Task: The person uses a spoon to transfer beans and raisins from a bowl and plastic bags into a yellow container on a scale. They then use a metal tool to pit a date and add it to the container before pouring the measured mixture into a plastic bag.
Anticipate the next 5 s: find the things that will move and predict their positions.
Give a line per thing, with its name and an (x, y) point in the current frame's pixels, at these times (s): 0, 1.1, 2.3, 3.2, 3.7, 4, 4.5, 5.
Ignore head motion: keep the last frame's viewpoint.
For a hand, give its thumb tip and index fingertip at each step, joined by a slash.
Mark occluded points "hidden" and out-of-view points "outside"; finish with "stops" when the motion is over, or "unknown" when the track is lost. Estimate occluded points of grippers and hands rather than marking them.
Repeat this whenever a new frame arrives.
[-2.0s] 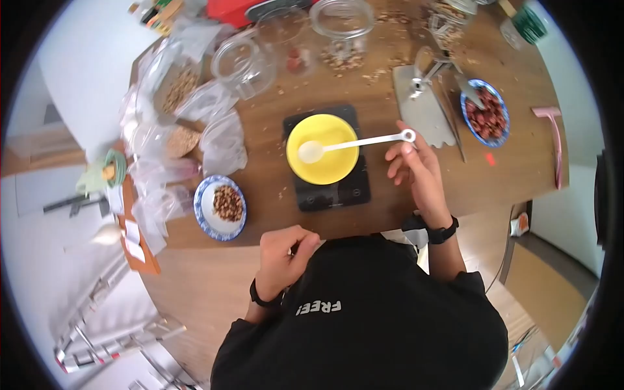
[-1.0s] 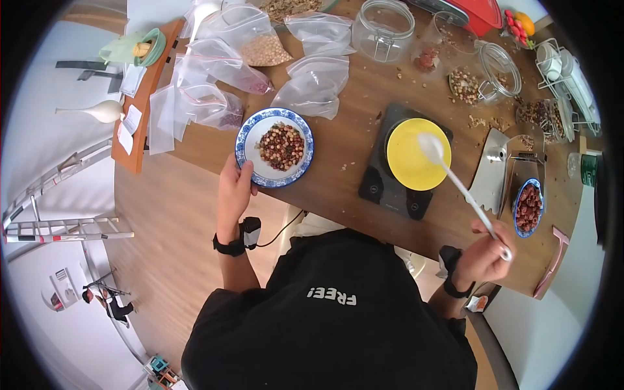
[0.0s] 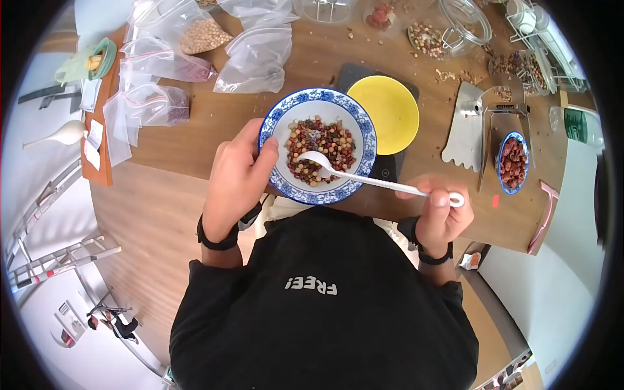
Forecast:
white long-handled spoon: (375, 181) (431, 147) (371, 191) (387, 179) (435, 153) (424, 176) (323, 182) (312, 182)
blue-and-white bowl of mixed beans: (317, 146) (295, 146) (313, 160) (312, 159) (297, 154) (294, 154) (249, 149) (236, 141)
left hand: (275, 139)/(276, 132) (250, 145)/(256, 135) (271, 154)/(273, 144) (267, 153)/(270, 142) (256, 149)/(262, 138) (251, 148)/(258, 139) (216, 156)/(222, 150) (206, 151)/(212, 145)
right hand: (436, 192)/(425, 186) (464, 181)/(462, 173) (427, 195)/(416, 195) (459, 190)/(441, 188) (467, 199)/(466, 183) (490, 258)/(476, 220) (346, 231)/(353, 207) (337, 223)/(344, 206)

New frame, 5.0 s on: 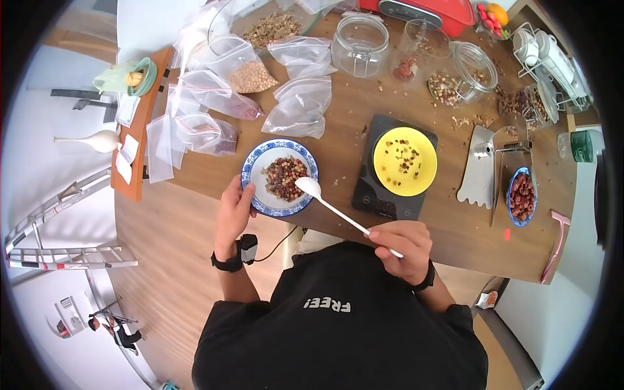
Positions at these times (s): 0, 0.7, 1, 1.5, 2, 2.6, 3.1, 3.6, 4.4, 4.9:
white long-handled spoon: (346, 217) (304, 190) (309, 195) (323, 199) stops
nearly empty clear zip bag: (302, 56) (302, 56) (302, 56) (302, 56) (306, 58) (387, 87) (432, 171) (424, 164) (421, 211) (405, 207)
left hand: (252, 183)/(257, 178) (250, 175)/(256, 172) (230, 157)/(230, 149) (291, 91)/(291, 83) (297, 47)/(292, 42) (365, 76)/(357, 81) (427, 167)/(421, 165) (413, 147)/(405, 150) (382, 203)/(388, 187) (366, 188)/(374, 181)
right hand: (367, 250)/(373, 236) (326, 214)/(328, 190) (327, 221)/(337, 189) (338, 230)/(351, 199) (399, 252)/(408, 241) (429, 227)/(447, 208) (469, 206)/(469, 190) (471, 198)/(463, 199) (415, 247)/(421, 238) (465, 245)/(466, 225)

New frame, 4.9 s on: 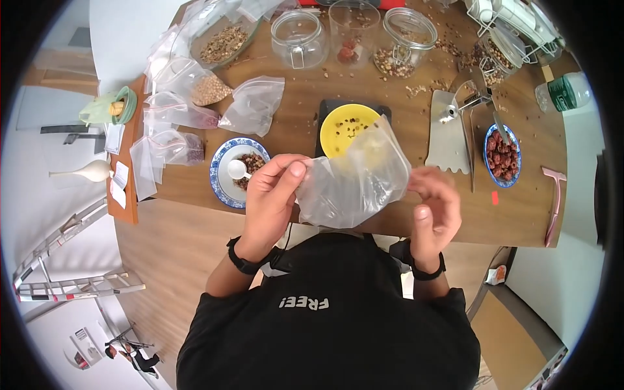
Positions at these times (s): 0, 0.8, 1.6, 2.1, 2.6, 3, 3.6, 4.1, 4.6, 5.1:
nearly empty clear zip bag: (355, 180) (378, 195) (372, 205) (372, 197) (361, 199) (362, 195) (342, 180) (326, 173) (315, 176) (333, 183)
left hand: (296, 164)/(307, 157) (273, 146)/(316, 121) (318, 169)/(339, 165) (348, 192)/(360, 176) (329, 190)/(352, 177) (327, 188)/(353, 177) (302, 174)/(329, 159) (287, 174)/(314, 160) (274, 176)/(299, 161) (306, 181)/(328, 169)
right hand: (414, 204)/(413, 183) (395, 225)/(404, 224) (393, 249)/(371, 236) (381, 220)/(370, 204) (377, 226)/(360, 211) (382, 216)/(365, 203) (366, 204)/(361, 195) (374, 195)/(363, 176) (394, 137)/(388, 126) (371, 197)/(362, 182)

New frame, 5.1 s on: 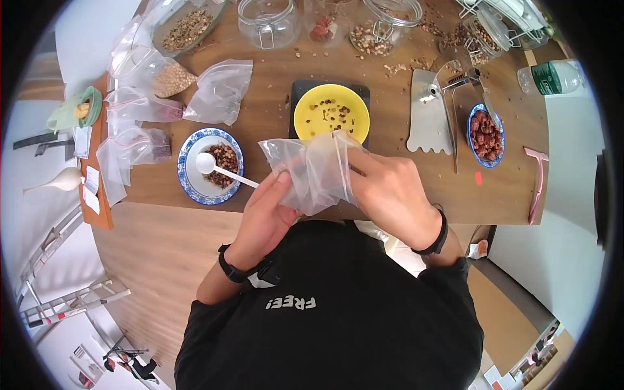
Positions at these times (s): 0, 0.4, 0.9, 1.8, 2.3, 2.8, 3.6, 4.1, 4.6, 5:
nearly empty clear zip bag: (312, 172) (315, 175) (300, 167) (285, 131) (182, 39) (202, 42) (210, 49) stops
clear zip bag with a few raisins: (219, 93) (219, 93) (219, 93) (219, 93) (219, 93) (219, 93) (221, 100) (207, 80) (327, 178) (356, 187)
left hand: (282, 172)/(305, 156) (288, 175)/(310, 163) (258, 174)/(287, 158) (243, 162)/(277, 141) (213, 203)/(244, 193) (203, 201)/(232, 196) (200, 195)/(226, 195) (203, 196)/(233, 180) (278, 186)/(306, 168) (331, 184)/(361, 180)
right hand: (355, 185)/(345, 170) (355, 189)/(346, 177) (365, 179)/(351, 171) (311, 149)/(308, 130) (189, 26)/(185, 21) (212, 26)/(215, 21) (207, 78)/(223, 58) (192, 77)/(210, 65) (344, 197)/(311, 188) (372, 203)/(355, 194)

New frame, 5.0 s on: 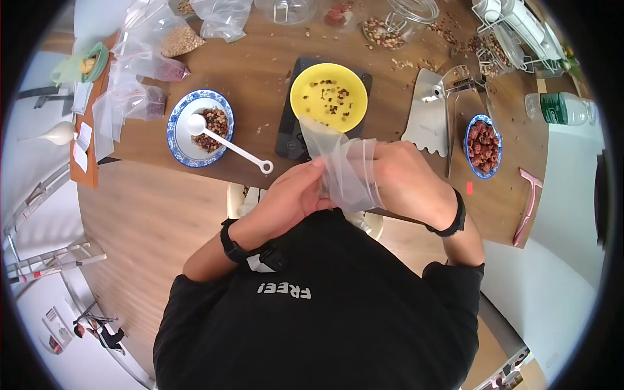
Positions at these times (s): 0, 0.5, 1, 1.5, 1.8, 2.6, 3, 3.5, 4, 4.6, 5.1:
clear zip bag with a few raisins: (343, 170) (338, 167) (349, 153) (329, 151) (321, 154) (311, 127) (281, 136) (281, 138) (297, 142) (277, 128) (275, 119)
left hand: (317, 157)/(349, 160) (333, 142)/(352, 134) (311, 136)/(341, 129) (287, 135)/(316, 122) (279, 144)/(305, 129) (252, 131)/(281, 120) (226, 130)/(252, 109) (229, 132)/(255, 111) (260, 141)/(282, 119) (234, 135)/(249, 109) (225, 129)/(242, 105)
right hand: (357, 183)/(341, 171) (358, 188)/(353, 181) (350, 170)/(331, 158) (323, 171)/(307, 161) (321, 173)/(309, 163) (345, 97)/(337, 84) (337, 93)/(331, 86) (331, 121)/(315, 111) (311, 153)/(300, 145) (343, 101)/(334, 94) (307, 130)/(309, 96)

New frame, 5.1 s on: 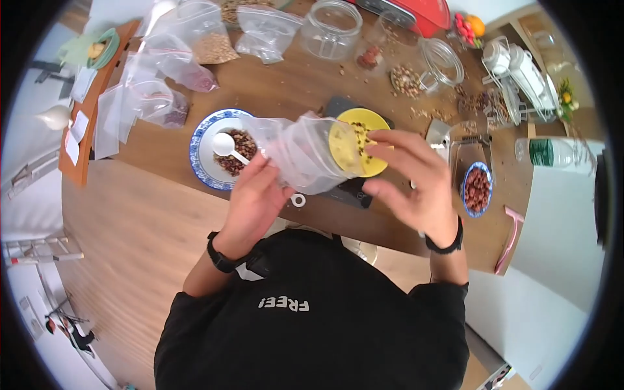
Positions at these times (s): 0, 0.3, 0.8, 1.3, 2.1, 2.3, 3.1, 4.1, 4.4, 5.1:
clear zip bag with a few raisins: (307, 153) (318, 101) (257, 89) (265, 89) stops
clear zip bag of dark red beans: (159, 103) (159, 103) (159, 103) (159, 103) (224, 161) (262, 188) (351, 208) (219, 169) (139, 154) (274, 178)
left hand: (274, 160)/(288, 138) (270, 160)/(288, 136) (141, 162)/(145, 145) (153, 119)/(142, 94) (212, 205)/(207, 198) (239, 243)/(218, 208) (366, 198)/(377, 186) (234, 160)/(259, 132) (137, 156)/(153, 129) (234, 170)/(249, 142)
right hand: (366, 180)/(375, 152) (354, 130)/(359, 119) (263, 79)/(259, 67) (263, 141)/(259, 123) (253, 207)/(267, 191) (295, 231)/(326, 224) (389, 231)/(396, 221) (379, 148)/(378, 141) (393, 134)/(392, 129) (285, 194)/(268, 175)

